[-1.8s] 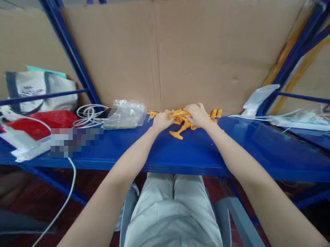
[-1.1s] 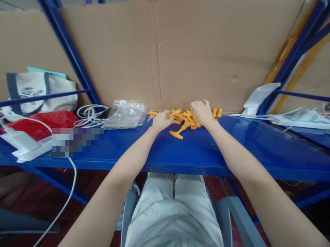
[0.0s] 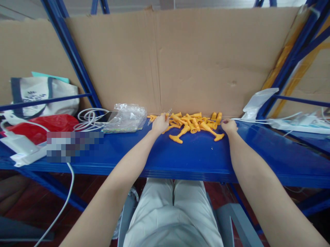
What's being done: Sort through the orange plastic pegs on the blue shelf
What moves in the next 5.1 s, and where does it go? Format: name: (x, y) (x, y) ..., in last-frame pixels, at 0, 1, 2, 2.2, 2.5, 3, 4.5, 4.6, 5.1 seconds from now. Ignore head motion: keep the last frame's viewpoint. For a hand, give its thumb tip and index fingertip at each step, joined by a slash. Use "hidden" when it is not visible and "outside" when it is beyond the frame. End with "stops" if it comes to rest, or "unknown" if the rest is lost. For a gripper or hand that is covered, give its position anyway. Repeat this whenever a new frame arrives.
orange T-handle corkscrew: (167, 117) (165, 118) (157, 115) stops
orange T-handle corkscrew: (218, 137) (218, 137) (218, 137) (218, 137) (218, 137) (218, 137) (214, 137) (209, 133) (196, 114)
orange plastic corkscrew cover: (205, 127) (205, 127) (205, 127) (205, 127) (205, 127) (205, 127) (205, 126) (203, 114) (193, 106)
left hand: (167, 117)/(167, 118) (164, 118)/(166, 118) (160, 123)/(159, 117) (159, 123)/(159, 117) (159, 123)/(160, 121) (160, 123)/(161, 121) (174, 118)/(172, 114) (175, 117)/(174, 112) (185, 122)/(184, 109)

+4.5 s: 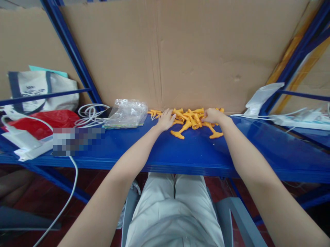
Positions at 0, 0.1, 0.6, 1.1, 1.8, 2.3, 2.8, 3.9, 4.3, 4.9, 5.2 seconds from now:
orange T-handle corkscrew: (215, 134) (210, 129) (198, 110) (173, 110) (174, 114) (169, 113) (169, 114) (160, 108) (163, 111) (162, 105) (157, 104)
orange plastic corkscrew cover: (206, 122) (205, 110) (195, 102) (184, 106) (186, 110) (208, 114) (225, 118) (224, 115) stops
left hand: (175, 114)/(173, 110) (176, 113)/(175, 108) (186, 118)/(185, 105) (177, 110)/(179, 109) (177, 115)/(177, 116) (170, 113)/(170, 114) (171, 114)/(171, 115) (162, 110)/(166, 109) (163, 112)/(166, 111) (164, 111)/(165, 107) (160, 110)/(161, 107)
right hand: (203, 120)/(203, 120) (200, 113)/(199, 109) (191, 105)/(187, 96) (183, 105)/(183, 103) (191, 113)/(186, 108) unknown

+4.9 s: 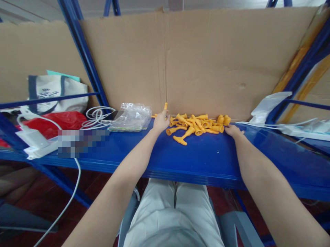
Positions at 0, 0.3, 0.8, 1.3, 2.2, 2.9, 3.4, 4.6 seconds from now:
orange T-handle corkscrew: (166, 109) (161, 109) (165, 118) (167, 118) hidden hidden hidden hidden
orange T-handle corkscrew: hidden hidden hidden hidden (207, 127) (206, 116) (178, 117) (175, 120)
orange plastic corkscrew cover: hidden hidden hidden hidden hidden (214, 107) (190, 112) (186, 118)
left hand: (167, 116)/(169, 112) (163, 114)/(165, 112) (166, 123)/(166, 120) (166, 119)/(166, 115) (167, 113)/(166, 108) (175, 118)/(178, 111) (179, 117)/(181, 112) (175, 124)/(180, 121)

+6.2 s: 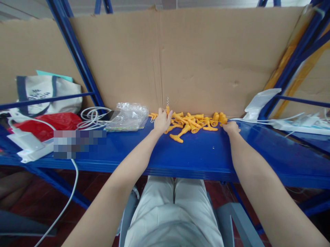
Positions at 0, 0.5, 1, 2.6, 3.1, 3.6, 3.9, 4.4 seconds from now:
orange T-handle corkscrew: (168, 110) (167, 114) (161, 109) (165, 115) (161, 115) hidden hidden hidden
orange T-handle corkscrew: hidden hidden hidden hidden (169, 118) (170, 117) (167, 111) (169, 111)
orange plastic corkscrew cover: hidden hidden hidden (178, 115) (178, 115) (180, 112) (171, 95) (180, 105)
left hand: (170, 110)/(169, 114) (168, 114)/(169, 116) (164, 111)/(164, 107) (169, 118)/(171, 116) (174, 123)/(174, 121) (172, 120)/(175, 120) (170, 106)/(172, 103) (170, 112)/(174, 107)
right hand: (220, 125)/(222, 125) (218, 125)/(218, 125) (218, 125)/(215, 125) (217, 126)/(214, 126) (217, 126)/(214, 126) (217, 126)/(214, 125) (218, 125)/(215, 125) (204, 107)/(201, 108)

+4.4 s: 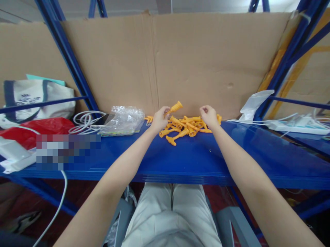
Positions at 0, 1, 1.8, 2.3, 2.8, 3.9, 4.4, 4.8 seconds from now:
orange T-handle corkscrew: (166, 114) (169, 120) (169, 120) (170, 123) (170, 123) (168, 119) (167, 117) (160, 110)
orange plastic corkscrew cover: (176, 107) (180, 117) (181, 118) (180, 120) (181, 122) (223, 126) stops
left hand: (167, 115)/(171, 110) (171, 119)/(174, 119) (172, 120)/(174, 121) (173, 122)/(176, 123) (174, 123)/(176, 123) (169, 119)/(171, 119) (165, 118)/(169, 116) (161, 111)/(163, 109)
right hand: (200, 109)/(197, 110) (180, 121)/(182, 114) (180, 121)/(178, 115) (179, 122)/(175, 120) (178, 123)/(175, 121) (222, 121)/(223, 121) (220, 127)/(219, 124) (220, 127)/(219, 125)

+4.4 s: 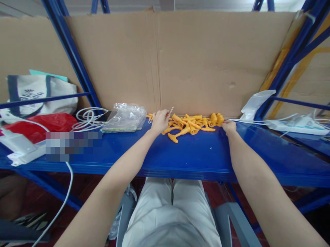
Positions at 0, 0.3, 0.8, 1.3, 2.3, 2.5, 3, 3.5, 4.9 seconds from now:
orange T-handle corkscrew: (168, 115) (162, 108) (163, 112) (166, 117) hidden hidden hidden hidden hidden
orange T-handle corkscrew with cover: hidden hidden hidden hidden (170, 115) (169, 110) (164, 104) (171, 110) (174, 114)
left hand: (167, 116)/(170, 114) (162, 109)/(165, 107) (164, 117)/(164, 115) (166, 120)/(165, 122) (171, 116)/(171, 113) (171, 112)/(170, 108) (167, 104)/(164, 97) (174, 114)/(181, 100) (170, 116)/(173, 117)
right hand: (220, 126)/(219, 123) (220, 126)/(220, 124) (219, 125)/(218, 125) (220, 126)/(218, 124) (220, 125)/(217, 124) (219, 125)/(217, 124) (221, 121)/(218, 120) (187, 106)/(188, 109) (179, 111)/(183, 116)

